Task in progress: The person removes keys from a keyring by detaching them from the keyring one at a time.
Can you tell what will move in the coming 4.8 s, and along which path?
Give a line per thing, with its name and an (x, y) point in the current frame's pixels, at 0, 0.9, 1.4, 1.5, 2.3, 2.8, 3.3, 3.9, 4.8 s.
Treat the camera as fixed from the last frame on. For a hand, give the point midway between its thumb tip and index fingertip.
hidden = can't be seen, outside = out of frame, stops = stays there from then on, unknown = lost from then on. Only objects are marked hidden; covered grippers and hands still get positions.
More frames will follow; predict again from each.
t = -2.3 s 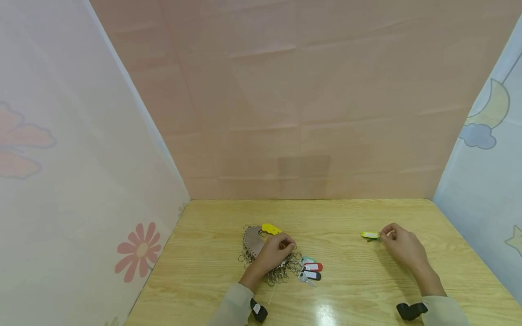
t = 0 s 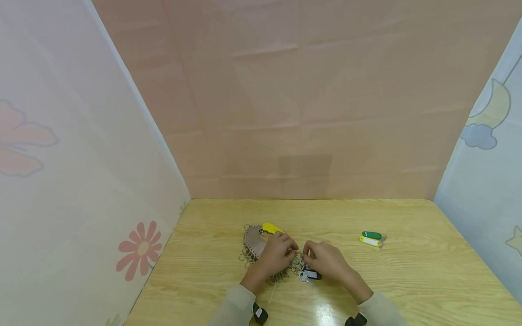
right hand: (309, 261) (308, 259) (309, 254) (308, 253) stops

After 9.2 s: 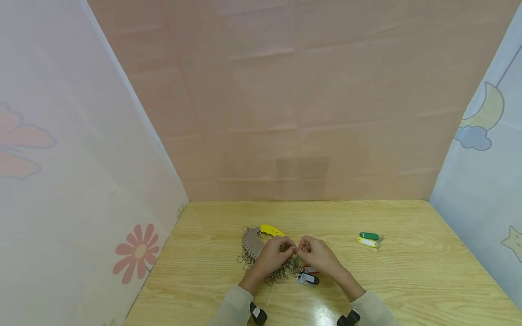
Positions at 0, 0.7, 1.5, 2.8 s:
light green key tag with key: (298, 260) (299, 257) (306, 247) (344, 238)
right hand: (303, 255) (304, 252) (311, 243) (351, 232)

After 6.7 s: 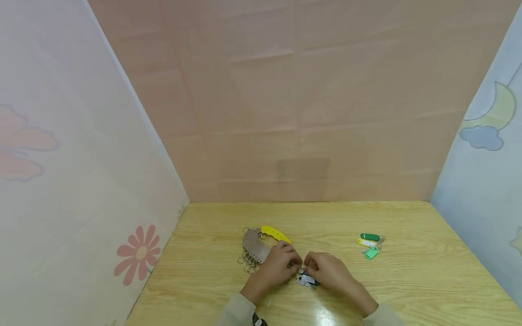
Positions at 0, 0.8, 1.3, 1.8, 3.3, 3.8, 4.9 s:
left hand: (306, 269) (305, 267) (304, 262) (307, 263) (305, 259) stops
right hand: (309, 273) (305, 272) (307, 266) (308, 262) stops

